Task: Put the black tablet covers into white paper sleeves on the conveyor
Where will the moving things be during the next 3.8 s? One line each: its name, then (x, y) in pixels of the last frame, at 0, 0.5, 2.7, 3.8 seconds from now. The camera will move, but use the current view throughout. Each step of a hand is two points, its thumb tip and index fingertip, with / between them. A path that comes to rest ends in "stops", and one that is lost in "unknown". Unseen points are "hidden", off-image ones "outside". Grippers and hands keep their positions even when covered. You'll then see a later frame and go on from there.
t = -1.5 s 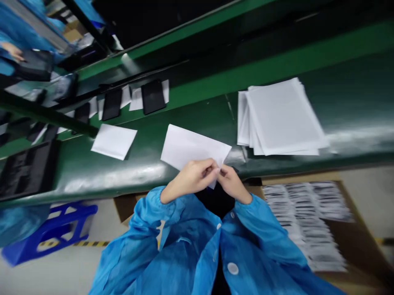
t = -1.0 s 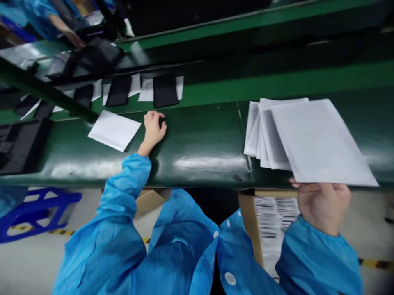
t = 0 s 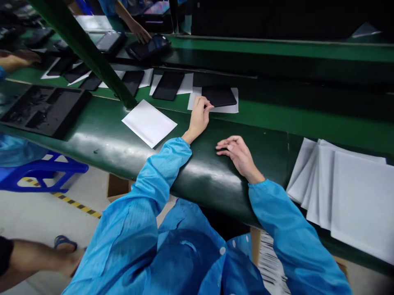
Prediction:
black tablet cover: (219, 96) (276, 107) (247, 140) (235, 147)
white paper sleeve: (214, 105) (214, 105) (201, 160) (181, 165)
left hand: (211, 105)/(212, 108) (224, 117)/(219, 115) (155, 142)/(159, 141) (190, 146)/(185, 155)
right hand: (227, 144)/(229, 144) (256, 134)/(260, 130) (236, 141)/(235, 140) (234, 143)/(231, 139)

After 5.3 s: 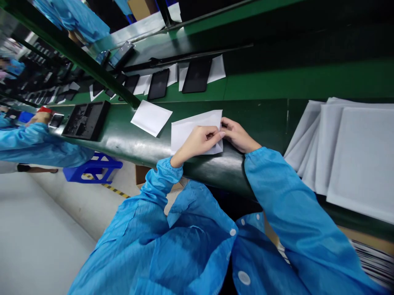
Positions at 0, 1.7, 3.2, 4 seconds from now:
white paper sleeve: (195, 133) (359, 154) stops
black tablet cover: (197, 75) (218, 69) (230, 99) (222, 108)
white paper sleeve: (215, 70) (215, 70) (252, 73) (191, 134)
left hand: (225, 134)/(214, 143) (219, 84)/(217, 86) (210, 118)/(210, 118) (187, 156)/(193, 154)
right hand: (213, 131)/(215, 127) (259, 151)/(262, 147) (271, 89)/(256, 94) (266, 90)/(253, 96)

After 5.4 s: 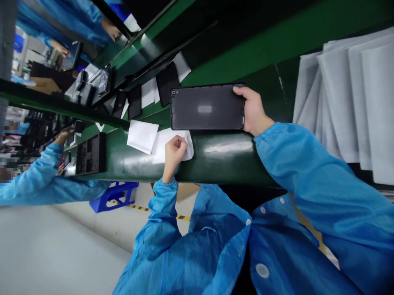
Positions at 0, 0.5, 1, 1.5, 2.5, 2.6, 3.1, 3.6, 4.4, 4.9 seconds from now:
black tablet cover: (207, 107) (213, 114) (217, 125) (216, 126) hidden hidden hidden hidden hidden hidden
white paper sleeve: (167, 145) (164, 143) (173, 133) (182, 137) (183, 131) (184, 129) (207, 113) (205, 115) outside outside
black tablet cover: (167, 84) (167, 84) (167, 84) (167, 84) (167, 84) (167, 84) (167, 84) (167, 84) (213, 63) (240, 62)
left hand: (184, 143)/(183, 146) (178, 134)/(178, 138) (194, 134)/(193, 138) (207, 124)/(204, 128) (208, 132)/(204, 137) (211, 127)/(207, 133) (182, 99)/(177, 94) (181, 86)/(175, 81) (182, 86)/(181, 82) unknown
right hand: (233, 87)/(230, 94) (228, 91)/(229, 98) (217, 107)/(218, 107) (211, 121)/(212, 116) (205, 135)/(209, 132) (206, 128)/(209, 121) (228, 100)/(230, 98) (226, 101)/(228, 99) outside outside

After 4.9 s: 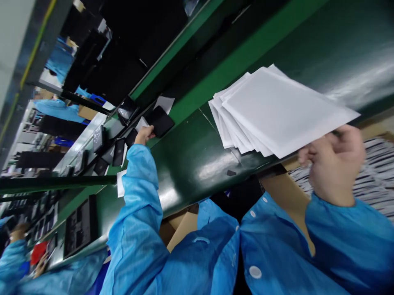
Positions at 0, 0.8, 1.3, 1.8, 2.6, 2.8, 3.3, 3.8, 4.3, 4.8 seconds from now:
white paper sleeve: (284, 111) (276, 109) stops
black tablet cover: (167, 125) (191, 128) (196, 132) (197, 131) (195, 142) (196, 141) (193, 144) (197, 150) (201, 164) (197, 169)
white paper sleeve: (165, 104) (165, 104) hidden hidden (163, 180) (163, 178) (158, 190) (160, 189) (160, 189) (155, 183)
right hand: (305, 140)/(327, 129) (202, 148)/(206, 147) (209, 155)/(211, 151) (213, 152)/(212, 150) (204, 160)/(207, 151) (203, 161)/(205, 150) (203, 163)/(205, 154) (203, 165)/(207, 157) (202, 169)/(203, 159) (200, 170)/(203, 164)

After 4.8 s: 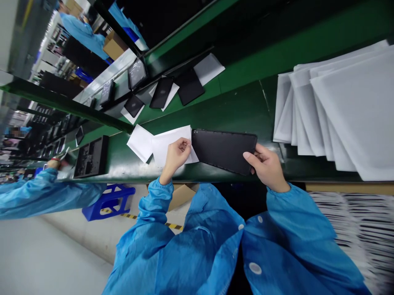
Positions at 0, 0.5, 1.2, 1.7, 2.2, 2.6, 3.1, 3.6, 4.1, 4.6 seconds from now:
black tablet cover: (223, 151) (231, 155) hidden hidden hidden hidden hidden hidden hidden hidden
white paper sleeve: (172, 147) (206, 145) (237, 139) (293, 128) (388, 110) stops
black tablet cover: (189, 85) (189, 85) (189, 85) (189, 85) (189, 70) (220, 77) (248, 58) (233, 56) (222, 71) (199, 114)
white paper sleeve: (209, 69) (209, 69) (209, 69) (209, 69) (209, 69) (209, 69) (227, 63) (222, 69) (187, 139) (163, 142)
left hand: (190, 146)/(190, 147) (224, 158)/(220, 159) (243, 162)/(249, 153) (198, 103)/(196, 96) (198, 85)/(199, 90) (231, 111)/(232, 108) (215, 85)/(216, 82) (219, 75)/(221, 79) (200, 156)/(204, 154) (179, 140)/(175, 147)
right hand: (239, 152)/(239, 148) (231, 160)/(229, 156) (248, 150)/(250, 141) unknown

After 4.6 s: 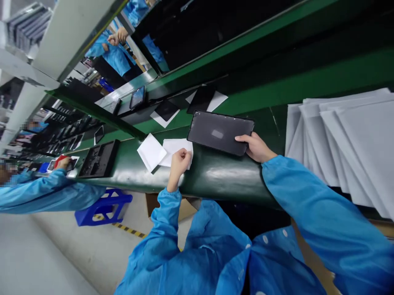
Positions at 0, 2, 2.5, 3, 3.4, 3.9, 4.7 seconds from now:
white paper sleeve: (175, 152) (232, 134) (282, 139) outside outside stops
black tablet cover: (201, 99) (201, 99) (201, 99) (215, 95) (253, 111) (245, 103) (245, 93)
white paper sleeve: (215, 101) (215, 101) (215, 101) (215, 101) (215, 101) (215, 101) (228, 72)
left hand: (189, 152)/(185, 159) (204, 116)/(204, 113) (207, 111)/(205, 111) (213, 103)/(211, 106) (251, 134)/(252, 135) (218, 101)/(212, 99) (220, 94)/(217, 96)
right hand: (233, 137)/(238, 131) (248, 120)/(252, 126) (323, 148)/(327, 143) outside (261, 164)/(262, 154) (253, 123)/(256, 117) (252, 119)/(251, 114)

